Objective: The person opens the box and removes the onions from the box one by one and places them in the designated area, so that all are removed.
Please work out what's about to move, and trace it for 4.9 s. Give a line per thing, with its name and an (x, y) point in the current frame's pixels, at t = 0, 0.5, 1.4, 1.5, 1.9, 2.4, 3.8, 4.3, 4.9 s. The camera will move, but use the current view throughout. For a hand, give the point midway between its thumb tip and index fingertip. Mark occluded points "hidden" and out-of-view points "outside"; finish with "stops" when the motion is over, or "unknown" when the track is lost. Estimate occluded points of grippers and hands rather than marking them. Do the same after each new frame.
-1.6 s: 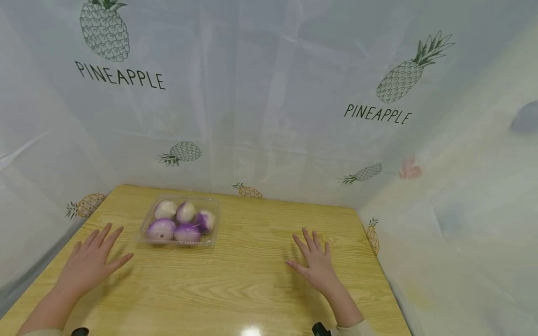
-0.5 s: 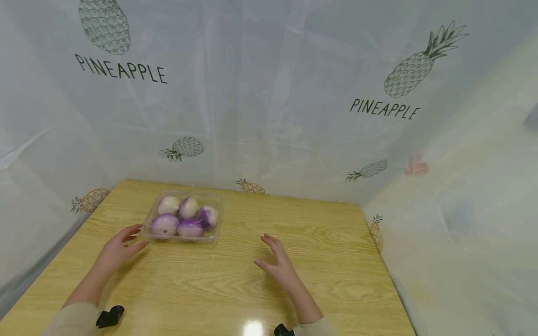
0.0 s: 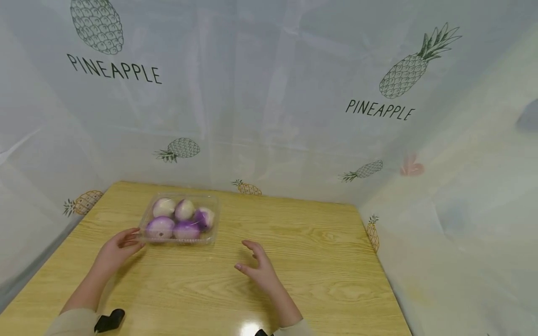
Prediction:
clear plastic clamshell box: (179, 219) (184, 224) (195, 229) (197, 230) (201, 231) stops
small white and purple onion: (203, 217) (207, 218) (215, 215) stops
mostly purple onion: (187, 231) (195, 233) (212, 231) (213, 231) (218, 231) (222, 229) stops
left hand: (137, 239) (142, 250) (170, 266) (174, 268) (188, 273) (198, 276) (195, 272) stops
right hand: (239, 256) (227, 262) (212, 272) (210, 273) (203, 275) stops

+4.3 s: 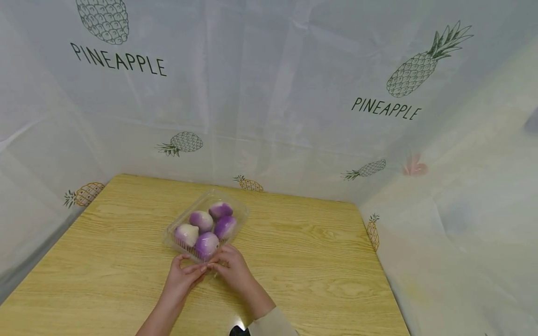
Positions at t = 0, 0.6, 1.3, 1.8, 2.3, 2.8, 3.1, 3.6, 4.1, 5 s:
small white and purple onion: (220, 211) (221, 212) (220, 212) (219, 213) (221, 215) (228, 221) (229, 224) (228, 227) stops
mostly purple onion: (225, 227) (226, 227) (224, 228) (219, 230) (217, 233) (218, 238) (217, 240) (213, 242) (211, 242) (207, 242)
left hand: (195, 267) (194, 266) (190, 264) (175, 263) (167, 257) (165, 252) (164, 248) (161, 243) (158, 243) (147, 242)
right hand: (206, 270) (206, 270) (201, 270) (211, 263) (227, 260) (242, 259) (246, 257) (243, 258) (237, 258) (231, 261)

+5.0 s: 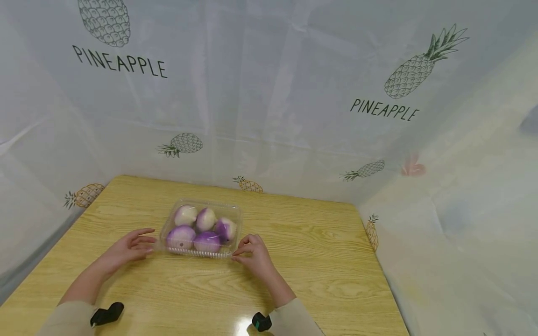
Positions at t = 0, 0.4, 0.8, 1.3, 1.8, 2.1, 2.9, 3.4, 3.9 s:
small white and purple onion: (225, 230) (224, 230) (222, 231) (220, 232) (220, 234) stops
mostly purple onion: (208, 243) (206, 243) (203, 244) (200, 245) (199, 245) (199, 246) stops
left hand: (148, 243) (145, 244) (163, 252) (186, 267) (203, 276) (210, 281) (215, 278) (213, 275) (209, 276)
right hand: (231, 262) (230, 262) (226, 264) (220, 267) (218, 269) (218, 269) (219, 269) (216, 271) (214, 273)

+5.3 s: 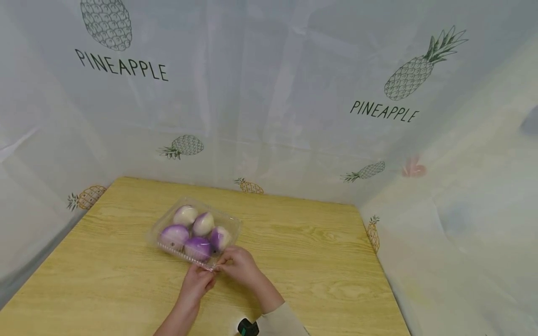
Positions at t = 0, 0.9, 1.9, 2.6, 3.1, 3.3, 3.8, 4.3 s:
clear plastic clamshell box: (195, 233) (196, 240) (202, 247) (203, 248) (198, 251) stops
small white and purple onion: (219, 239) (223, 241) (227, 245) (228, 246) (224, 251) stops
mostly purple onion: (198, 249) (205, 255) (211, 262) (210, 262) (204, 266) stops
left hand: (212, 271) (184, 273) (158, 266) (162, 265) (156, 265) stops
right hand: (215, 273) (230, 272) (244, 253) (245, 222) (245, 206) (244, 200) (243, 187) (244, 179)

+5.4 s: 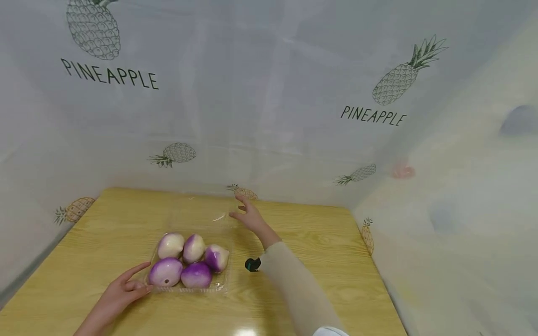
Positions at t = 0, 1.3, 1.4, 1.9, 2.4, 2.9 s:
clear plastic clamshell box: (190, 260) (196, 250) stops
small white and purple onion: (217, 258) (221, 248) (221, 248) (221, 249) (221, 248) (224, 241)
mostly purple onion: (196, 275) (202, 264) stops
left hand: (147, 279) (154, 267) stops
right hand: (231, 205) (222, 239) (221, 241) (219, 251) (218, 251) (221, 243)

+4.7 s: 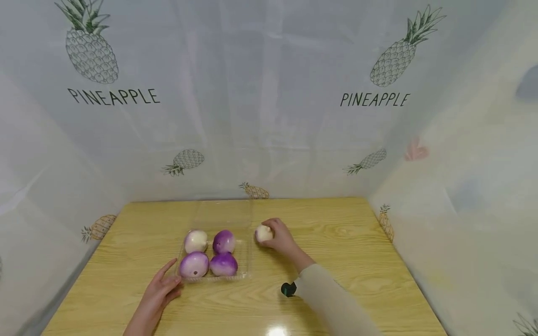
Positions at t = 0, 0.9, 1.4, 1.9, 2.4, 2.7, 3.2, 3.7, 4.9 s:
mostly purple onion: (224, 265) (224, 265) (224, 265) (224, 265) (224, 265) (223, 264) (222, 264) (224, 258) (268, 241)
right hand: (260, 236) (260, 234) (257, 226) (239, 239) (226, 259) (225, 263) (223, 265) (225, 259) (268, 245)

